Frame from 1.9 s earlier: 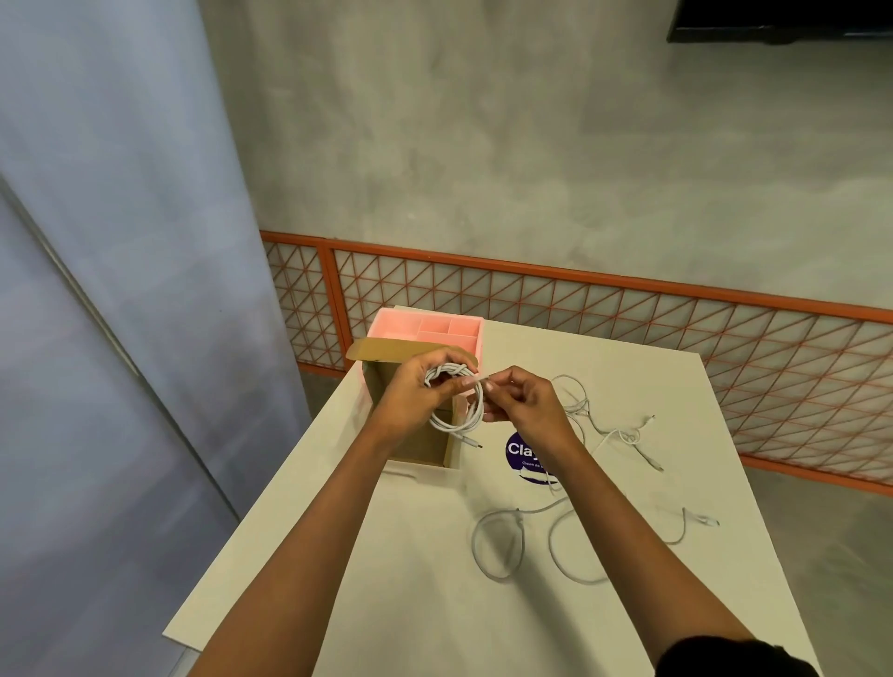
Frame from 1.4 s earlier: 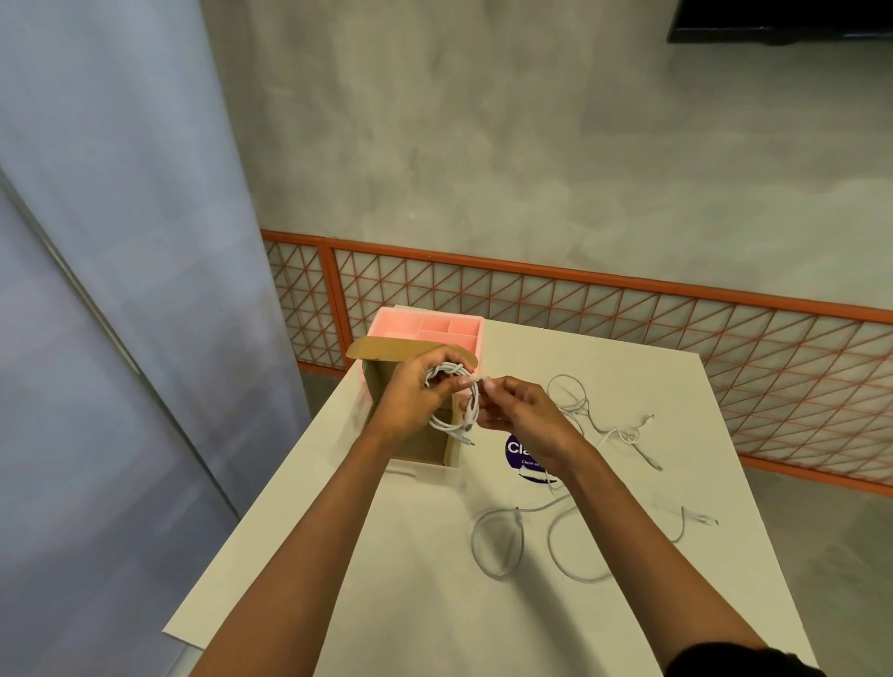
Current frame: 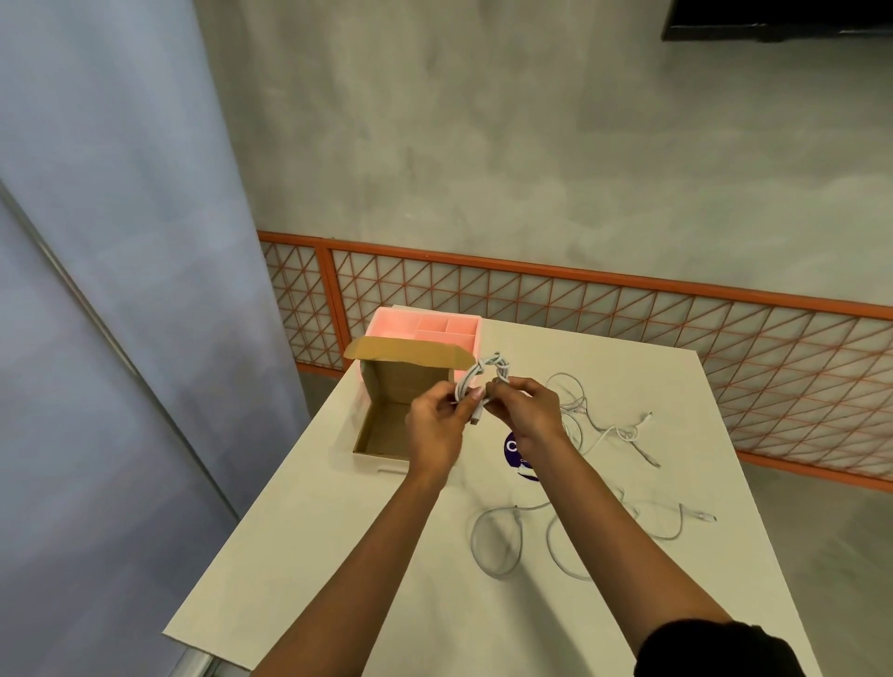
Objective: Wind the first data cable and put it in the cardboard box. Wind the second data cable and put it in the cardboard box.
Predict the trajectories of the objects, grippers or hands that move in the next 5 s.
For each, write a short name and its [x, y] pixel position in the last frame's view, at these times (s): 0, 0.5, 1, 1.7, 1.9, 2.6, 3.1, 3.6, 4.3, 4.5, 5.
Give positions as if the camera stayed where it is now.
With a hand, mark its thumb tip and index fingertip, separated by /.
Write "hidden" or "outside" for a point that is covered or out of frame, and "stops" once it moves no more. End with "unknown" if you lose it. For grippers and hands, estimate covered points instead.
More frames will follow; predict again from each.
white data cable: [481, 382] [469, 385] [461, 380] [470, 387] [458, 391] [415, 439] [400, 414] stops
left hand: [480, 387]/[474, 385] [466, 393]/[462, 387] [456, 386]/[461, 389] [460, 389]/[464, 390] [450, 394]/[449, 394] [367, 448]/[362, 443] [350, 446]/[333, 430] [346, 447]/[338, 434] [382, 452]/[380, 446] [430, 465]/[431, 461] [484, 553]/[466, 528]
right hand: [487, 387]/[495, 383] [481, 388]/[494, 371] [474, 379]/[482, 368] [479, 380]/[481, 373] [475, 386]/[474, 382] [427, 446]/[434, 445] [406, 416]/[411, 415] [410, 429]/[425, 429] [421, 433]/[413, 435] [485, 447]/[479, 453] [522, 514]/[528, 505]

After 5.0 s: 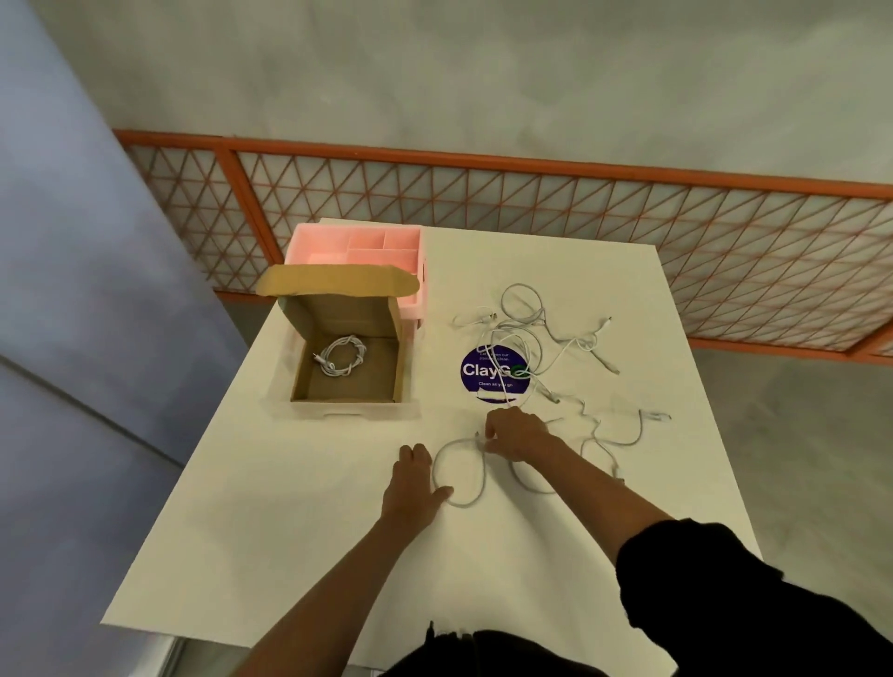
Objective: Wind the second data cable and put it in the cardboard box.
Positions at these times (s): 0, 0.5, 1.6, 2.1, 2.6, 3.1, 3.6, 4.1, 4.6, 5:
light grey data cable: [505, 465] [526, 444] [485, 401] [466, 351] [455, 345] [448, 352] [446, 349] [419, 313] [409, 310] [404, 316]
left hand: [448, 484]/[427, 462] [433, 375]/[451, 394] [385, 277]/[415, 265] [420, 295]/[460, 310] [406, 295]/[426, 319] [423, 304]/[442, 322] [433, 301]/[449, 318] [396, 261]/[440, 245] [393, 250]/[423, 232] [387, 256]/[410, 242]
right hand: [484, 441]/[489, 431] [467, 361]/[474, 379] [431, 360]/[436, 389] [434, 283]/[441, 281] [446, 271]/[455, 310] [447, 256]/[447, 284] [451, 230]/[449, 259] [459, 298]/[452, 325] [437, 328]/[432, 355] [438, 313]/[456, 354]

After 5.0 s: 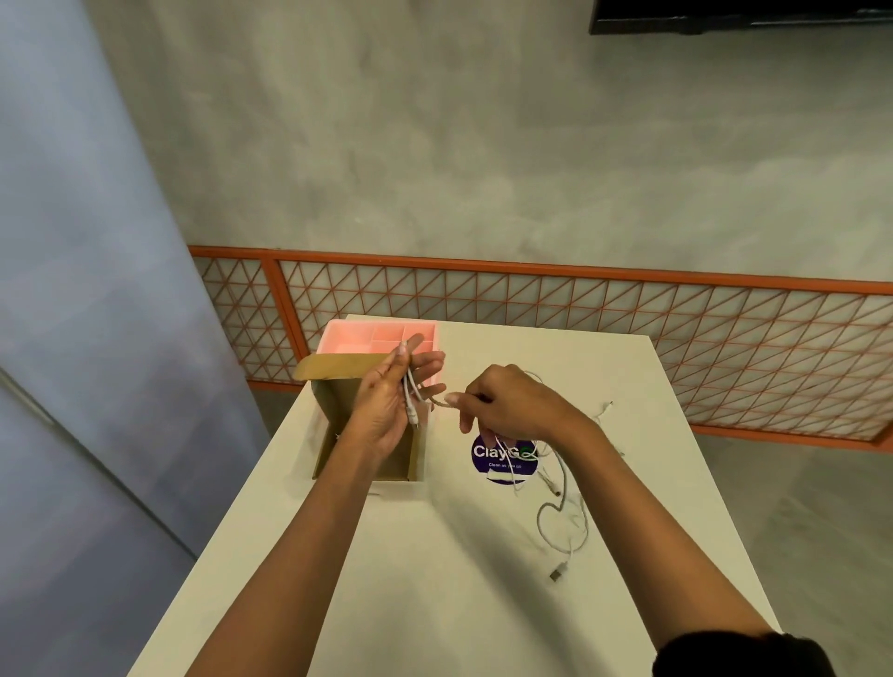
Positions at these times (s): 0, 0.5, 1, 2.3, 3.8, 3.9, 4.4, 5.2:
light grey data cable: [421, 388] [449, 399] [442, 387] [443, 401] [436, 387] [443, 393] [459, 402] [458, 390]
left hand: [408, 346]/[427, 335] [453, 371]/[485, 374] [436, 352]/[457, 363] [442, 371]/[458, 380] [446, 358]/[458, 344] [456, 373]/[469, 377] [456, 379]/[491, 388] [423, 361]/[447, 386]
right hand: [448, 392]/[464, 428] [457, 325]/[460, 326] [454, 366]/[455, 378] [470, 338]/[465, 351] [449, 382]/[467, 425] [457, 361]/[475, 403] [467, 338]/[464, 348] [470, 357]/[483, 385]

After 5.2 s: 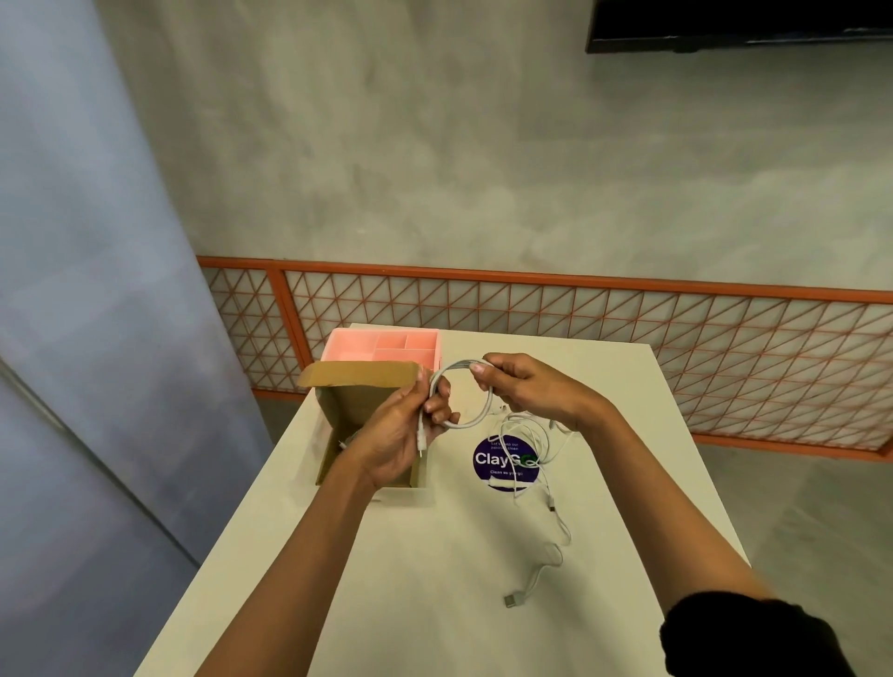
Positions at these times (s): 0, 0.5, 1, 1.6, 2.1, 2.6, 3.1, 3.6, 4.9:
light grey data cable: [459, 395] [451, 393] [437, 396] [458, 410] [458, 413] [446, 406] [453, 410] [460, 416] [456, 404]
left hand: [425, 367]/[448, 391] [422, 357]/[438, 385] [414, 362]/[428, 390] [447, 374]/[454, 400] [448, 378]/[459, 394] [430, 372]/[443, 396] [441, 374]/[443, 403] [454, 380]/[457, 402] [440, 369]/[457, 378]
right hand: [470, 363]/[484, 390] [485, 380]/[476, 389] [522, 366]/[517, 367] [512, 348]/[492, 356] [470, 379]/[459, 396] [489, 356]/[482, 367] [518, 330]/[512, 344] [471, 379]/[465, 392] [450, 392]/[442, 392]

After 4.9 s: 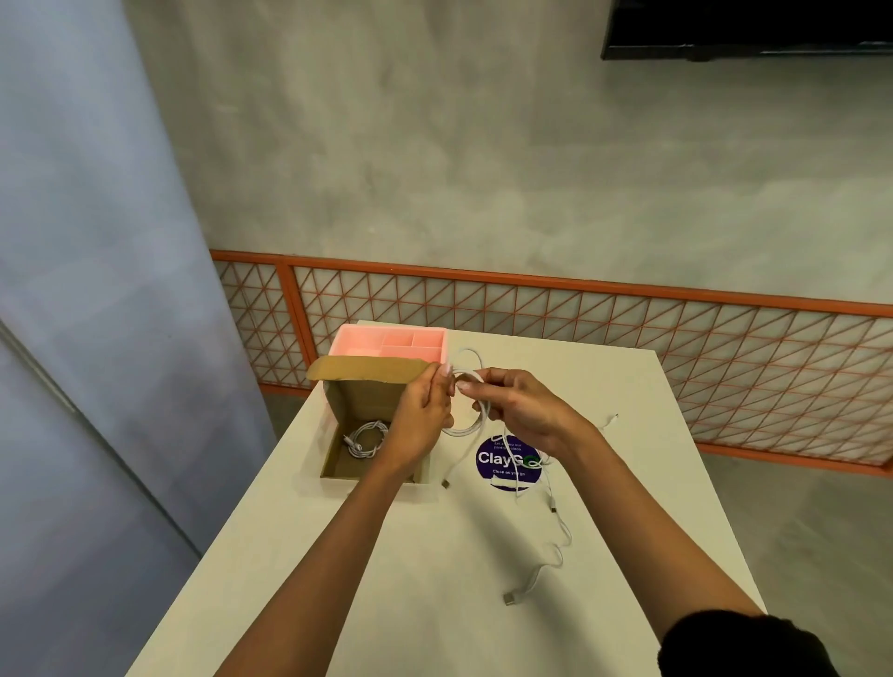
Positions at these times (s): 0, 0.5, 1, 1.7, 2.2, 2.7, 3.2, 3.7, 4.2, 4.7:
light grey data cable: [463, 401] [457, 392] [431, 394] [458, 395] [451, 404] [457, 413] [441, 399] [451, 404] [445, 402] [434, 397]
left hand: [449, 365]/[466, 375] [437, 360]/[451, 368] [412, 363]/[420, 374] [440, 374]/[453, 400] [431, 364]/[436, 398] [445, 373]/[459, 395] [451, 375]/[454, 369] [464, 379]/[466, 371] [455, 376]/[455, 369] [444, 373]/[443, 365]
right hand: [458, 388]/[451, 389] [454, 407]/[459, 380] [469, 400]/[448, 395] [493, 419]/[481, 414] [464, 398]/[456, 408] [483, 347]/[485, 381] [512, 362]/[500, 379] [514, 364]/[511, 368] [467, 385]/[449, 392] [471, 381]/[462, 384]

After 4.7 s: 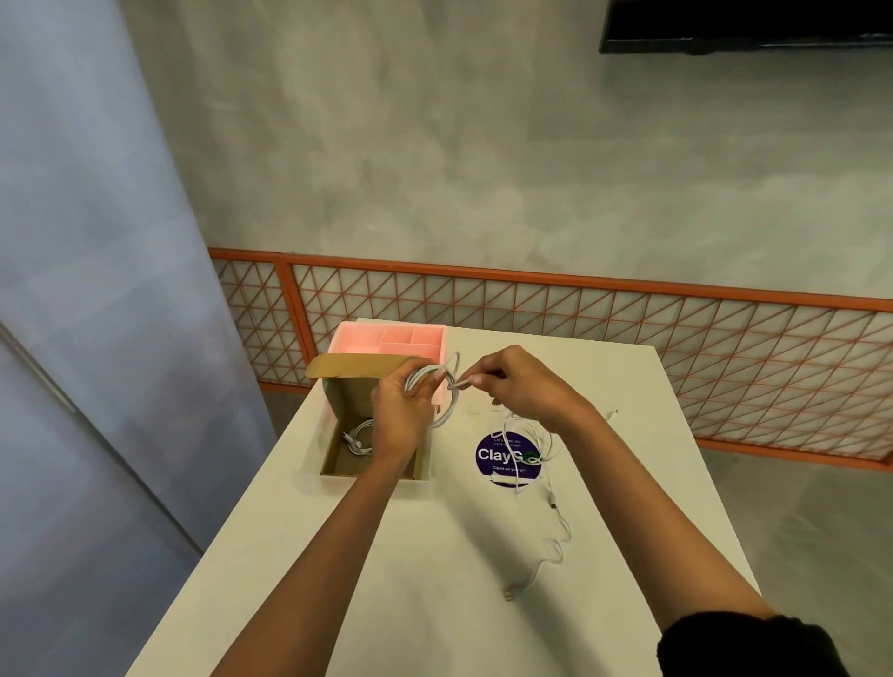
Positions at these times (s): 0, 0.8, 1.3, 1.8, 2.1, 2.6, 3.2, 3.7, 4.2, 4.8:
light grey data cable: [433, 394] [409, 386] [415, 394] [447, 408] [453, 409] [457, 407] [450, 406] [428, 396] [405, 394] [426, 404]
left hand: [443, 369]/[442, 362] [413, 358]/[410, 352] [416, 365]/[418, 364] [433, 385]/[454, 392] [454, 377]/[457, 386] [478, 381]/[477, 374] [463, 383]/[460, 374] [439, 372]/[436, 367] [414, 366]/[408, 366] [432, 378]/[430, 368]
right hand: [469, 377]/[460, 380] [491, 352]/[477, 364] [514, 352]/[497, 362] [548, 344]/[534, 349] [550, 337]/[538, 342] [544, 361]/[528, 361] [474, 391]/[455, 396] [467, 411]/[448, 413] [477, 405]/[463, 419] [511, 382]/[503, 387]

